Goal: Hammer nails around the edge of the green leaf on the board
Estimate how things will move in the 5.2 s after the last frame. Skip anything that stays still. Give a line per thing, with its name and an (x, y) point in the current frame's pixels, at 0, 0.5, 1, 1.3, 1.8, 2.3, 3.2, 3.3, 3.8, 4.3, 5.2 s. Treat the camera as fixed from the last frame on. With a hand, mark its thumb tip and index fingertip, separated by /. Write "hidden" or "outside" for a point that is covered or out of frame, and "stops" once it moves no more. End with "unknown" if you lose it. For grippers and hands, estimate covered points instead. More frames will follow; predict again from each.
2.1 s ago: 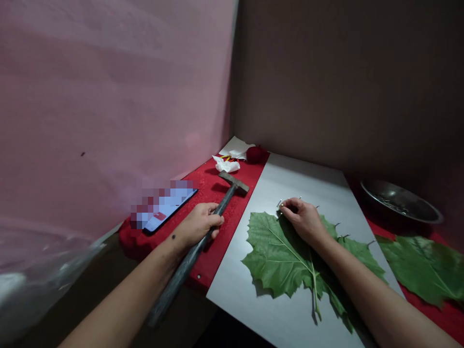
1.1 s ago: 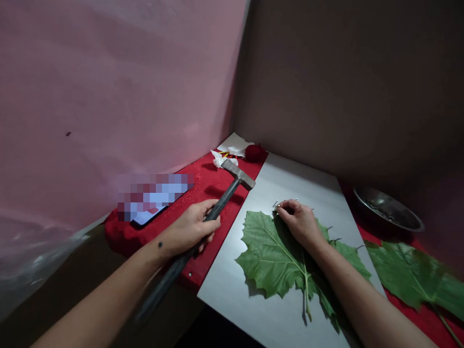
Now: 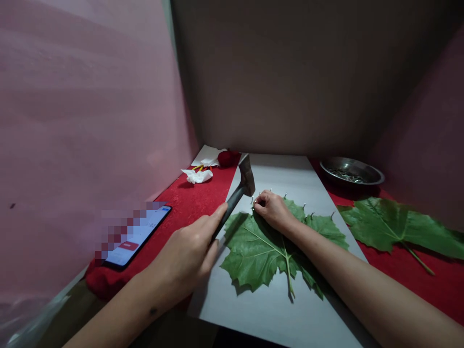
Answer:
hammer with dark handle: (221, 220) (226, 219) (229, 219) (230, 216) (233, 225) (222, 220) (184, 240) (185, 241) (191, 236) stops
left hand: (218, 237)/(229, 204) (222, 238)/(232, 205) (224, 238)/(233, 205) (227, 238)/(234, 204) (228, 244)/(238, 212) (222, 238)/(230, 203) (192, 235)/(198, 212) (191, 235)/(197, 215) (231, 235)/(238, 227) (292, 272)/(282, 234) (272, 252)/(270, 227)
right hand: (257, 205)/(255, 208) (256, 204)/(254, 208) (258, 205)/(255, 208) (258, 204)/(255, 208) (257, 204)/(254, 205) (259, 205)/(254, 208) (262, 203)/(254, 194) (262, 203)/(254, 194) (265, 202)/(259, 191) (264, 195)/(265, 188) (297, 250)/(284, 243)

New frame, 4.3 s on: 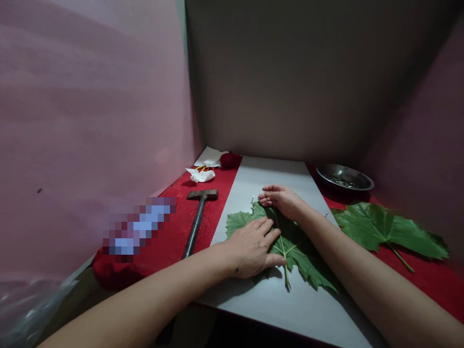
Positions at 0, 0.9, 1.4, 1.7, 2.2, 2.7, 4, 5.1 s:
left hand: (289, 263)/(280, 231) (271, 246)/(270, 224) (261, 248)/(259, 224) (261, 250)/(259, 223) (259, 245)/(265, 233) (262, 249)/(265, 236) (259, 244)/(265, 235) (246, 245)/(252, 235)
right hand: (265, 195)/(266, 189) (294, 245)/(282, 239) (274, 239)/(266, 222) (274, 239)/(266, 220) (274, 239)/(267, 220) (279, 245)/(270, 235) (280, 247)/(275, 232) (283, 245)/(276, 230)

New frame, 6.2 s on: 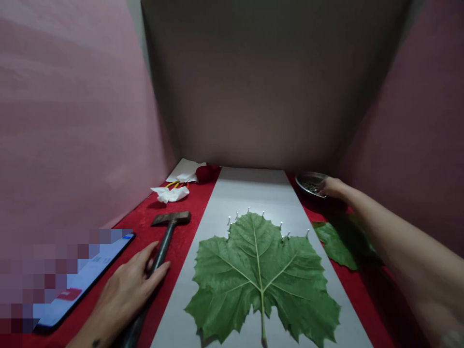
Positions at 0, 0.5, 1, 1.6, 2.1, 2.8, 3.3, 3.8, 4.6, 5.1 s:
small metal nail: hidden (317, 178) (324, 176) (283, 205) (271, 216) (268, 218) stops
right hand: (314, 194)/(312, 193) (319, 181)/(317, 178) (323, 176)/(321, 177) (284, 206)/(284, 202) (270, 219)/(271, 218) stops

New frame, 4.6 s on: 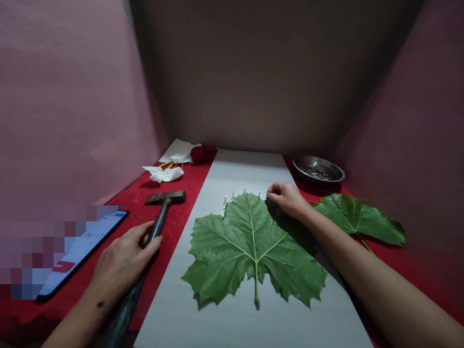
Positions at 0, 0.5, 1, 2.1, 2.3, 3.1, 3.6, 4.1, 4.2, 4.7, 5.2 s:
hammer with dark handle: (151, 242) (151, 241) (124, 227) (246, 202) (246, 204) (249, 206) (250, 202) (251, 198) (251, 201) (253, 206) (253, 196)
small metal nail: (266, 198) (266, 198) (263, 198) (258, 194) stops
left hand: (160, 231)/(155, 225) (162, 230)/(155, 224) (139, 222)/(143, 223) (245, 212)/(263, 184) (243, 214)/(259, 187) (245, 216)/(260, 188) (241, 215)/(256, 187) (242, 213)/(258, 185) (243, 215)/(258, 186) (242, 217)/(259, 190) (244, 211)/(261, 181)

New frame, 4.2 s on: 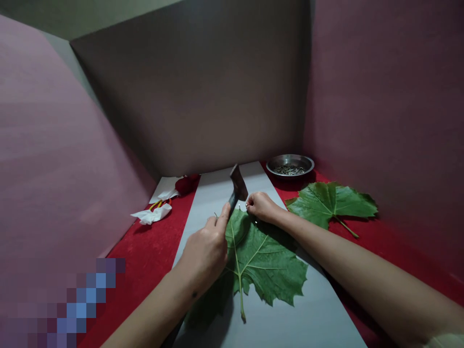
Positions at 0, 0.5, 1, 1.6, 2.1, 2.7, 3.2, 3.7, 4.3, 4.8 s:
hammer with dark handle: (224, 220) (228, 224) (223, 216) (226, 224) (222, 215) (193, 226) (155, 269) (160, 277) stops
left hand: (218, 236)/(228, 204) (219, 237)/(231, 207) (218, 232)/(228, 200) (220, 236)/(230, 205) (219, 231)/(228, 199) (202, 230)/(202, 197) (171, 245)/(168, 226) (173, 258)/(172, 237) stops
right hand: (251, 209)/(247, 211) (251, 209)/(247, 211) (252, 209)/(247, 212) (251, 209)/(247, 211) (253, 210)/(248, 213) (253, 210)/(248, 210) (249, 204)/(244, 203) (233, 236)/(229, 233) (230, 239)/(229, 230) (225, 265)/(218, 240)

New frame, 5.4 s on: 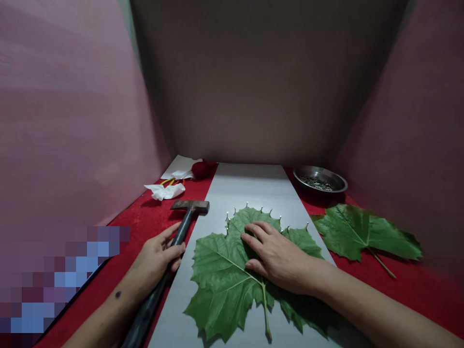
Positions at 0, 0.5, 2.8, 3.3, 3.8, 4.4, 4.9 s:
small metal nail: hidden hidden hidden (324, 177) (310, 179) (277, 210) (273, 214)
left hand: (191, 241)/(186, 224) (190, 242)/(187, 223) (192, 238)/(185, 226) (189, 241)/(184, 225) (188, 246)/(192, 232) stops
right hand: (246, 265)/(240, 238) (245, 265)/(242, 239) (319, 188)/(318, 188) (326, 180)/(321, 181) (312, 178)/(312, 174) (277, 211)/(276, 209) (275, 214)/(272, 208)

